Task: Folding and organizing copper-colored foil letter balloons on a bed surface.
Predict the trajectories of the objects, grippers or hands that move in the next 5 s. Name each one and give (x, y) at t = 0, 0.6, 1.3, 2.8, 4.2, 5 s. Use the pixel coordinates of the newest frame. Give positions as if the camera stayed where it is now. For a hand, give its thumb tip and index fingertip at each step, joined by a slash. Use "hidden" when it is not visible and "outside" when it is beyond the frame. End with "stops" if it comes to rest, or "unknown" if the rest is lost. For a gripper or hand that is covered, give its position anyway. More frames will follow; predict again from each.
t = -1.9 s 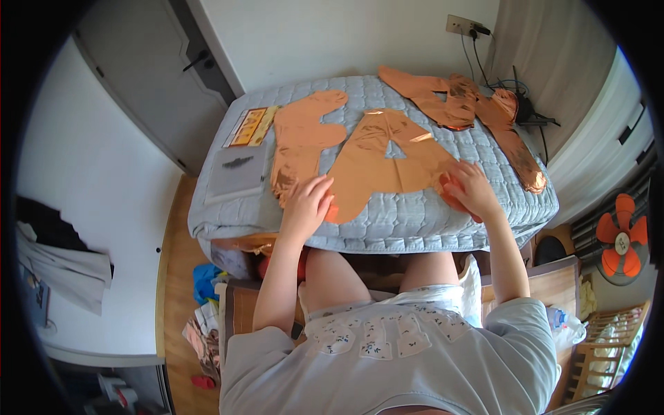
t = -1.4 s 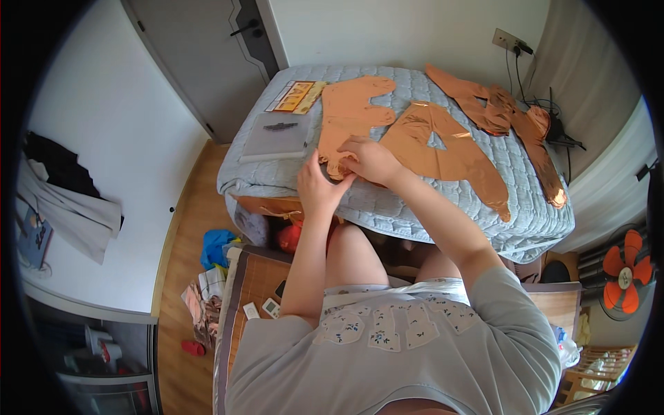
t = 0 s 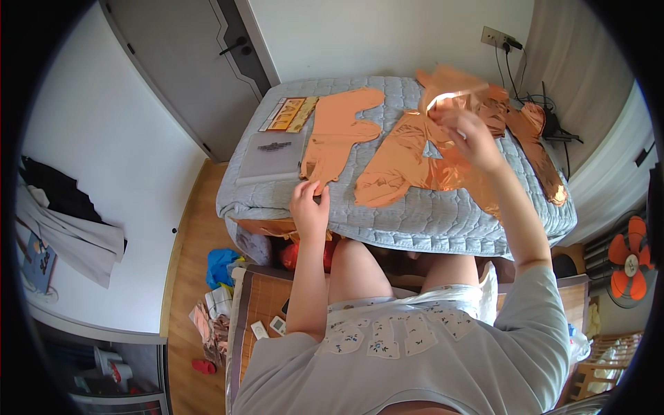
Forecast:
copper foil letter L balloon: (452, 99) (432, 159) (426, 154) stops
copper foil letter L balloon: (539, 156) (539, 156) (539, 156) (539, 156) (541, 158) (543, 220)
left hand: (326, 188)/(316, 183) (381, 190)/(379, 179) (373, 192)/(372, 177) (518, 207)/(521, 202) (547, 191)/(544, 186) (514, 234)/(521, 237)
right hand: (447, 125)/(439, 120) (442, 202)/(431, 204) (421, 182)/(427, 162) (549, 203)/(548, 193) (553, 194)/(555, 188) (525, 286)/(525, 283)

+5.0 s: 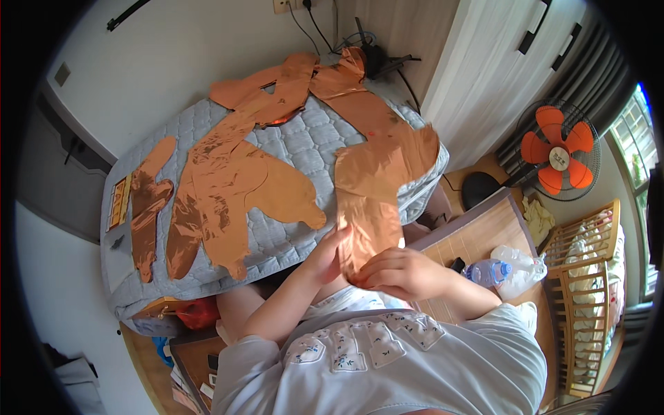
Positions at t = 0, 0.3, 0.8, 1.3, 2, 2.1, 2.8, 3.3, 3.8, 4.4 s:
copper foil letter L balloon: (371, 192) (363, 248) (306, 274) (308, 291) (326, 277) (327, 278) (331, 261) (309, 260) (297, 258) (285, 268)
left hand: (344, 224)/(364, 216) (341, 263)/(348, 254) (276, 289)/(287, 283) (283, 302)/(269, 286) (300, 254)/(298, 254) (299, 255)/(298, 255) (274, 276)/(273, 272) (250, 284)/(240, 272) (238, 283)/(225, 269) (223, 287)/(221, 280)
right hand: (375, 287)/(371, 285) (399, 244)/(398, 252) (349, 249)/(357, 239) (361, 287)/(365, 278) (370, 275)/(371, 269) (373, 273)/(373, 269) (392, 255)/(396, 247) (385, 224)/(384, 217) (374, 220)/(376, 212) (368, 229)/(368, 223)

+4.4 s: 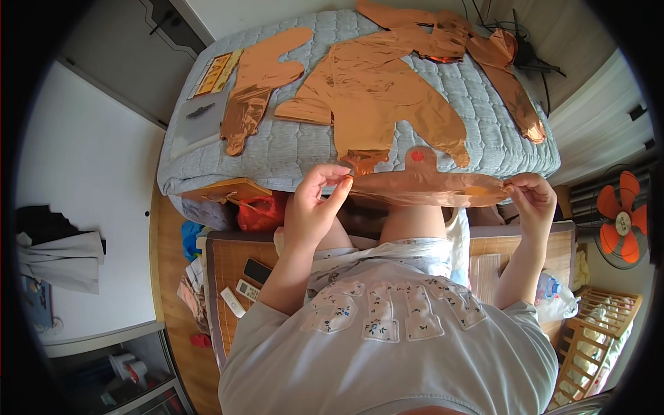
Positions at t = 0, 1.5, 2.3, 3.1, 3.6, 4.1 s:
copper foil letter L balloon: (425, 189) (369, 87) (369, 94) (366, 87) stops
left hand: (348, 182)/(345, 175) (332, 44)/(332, 44) (334, 48)/(331, 48) (322, 72)/(322, 61) (319, 138)/(314, 102) (308, 116)/(301, 86)
right hand: (510, 188)/(513, 183) (414, 28)/(414, 26) (411, 34)/(411, 31) (413, 80)/(410, 75) (413, 93)/(409, 88) (414, 93)/(409, 87)

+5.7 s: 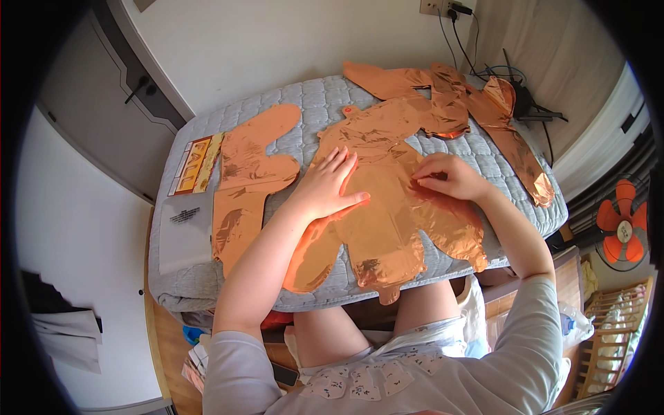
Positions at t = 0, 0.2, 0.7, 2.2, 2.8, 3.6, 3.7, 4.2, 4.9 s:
right hand: (426, 184)/(420, 178) (410, 125)/(409, 128) (389, 112)/(402, 103) (380, 92)/(390, 73) (341, 106)/(354, 97) (460, 194)/(464, 193) (459, 194)/(463, 193) (457, 202)/(461, 198) (457, 202)/(459, 195)

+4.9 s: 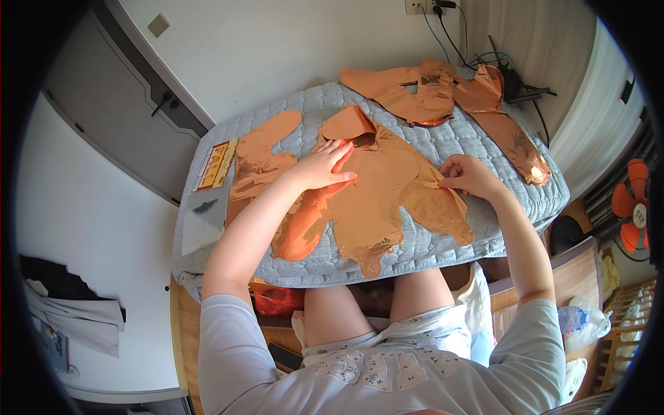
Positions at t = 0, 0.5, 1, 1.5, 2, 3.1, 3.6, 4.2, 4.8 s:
right hand: (443, 184)/(446, 178) (445, 180)/(444, 170) (443, 173)/(442, 166) (417, 170)/(407, 168) (414, 174)/(400, 175) (405, 173)/(398, 165) stops

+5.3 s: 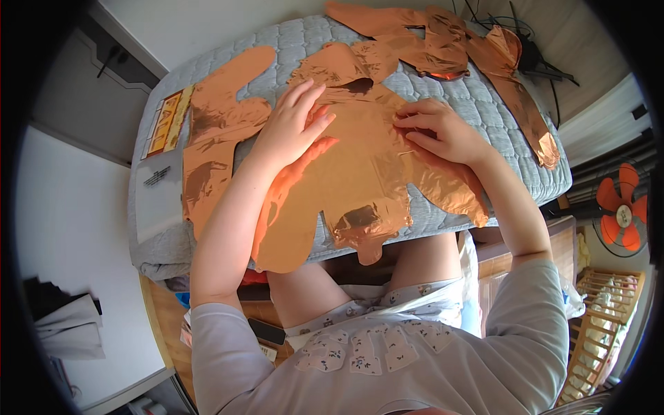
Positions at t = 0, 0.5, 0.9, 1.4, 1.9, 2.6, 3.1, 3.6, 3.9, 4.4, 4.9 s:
copper foil letter A balloon: (365, 158) (365, 158) (365, 158) (365, 158) (365, 158) (365, 158) (365, 158) (365, 158) (364, 161) (331, 168) (336, 166)
copper foil letter L balloon: (359, 139) (359, 139) (359, 139) (359, 139) (359, 139) (350, 143) (352, 140) (340, 144) stops
left hand: (329, 117)/(320, 86) (331, 124)/(325, 91) (344, 142)/(338, 104) unknown

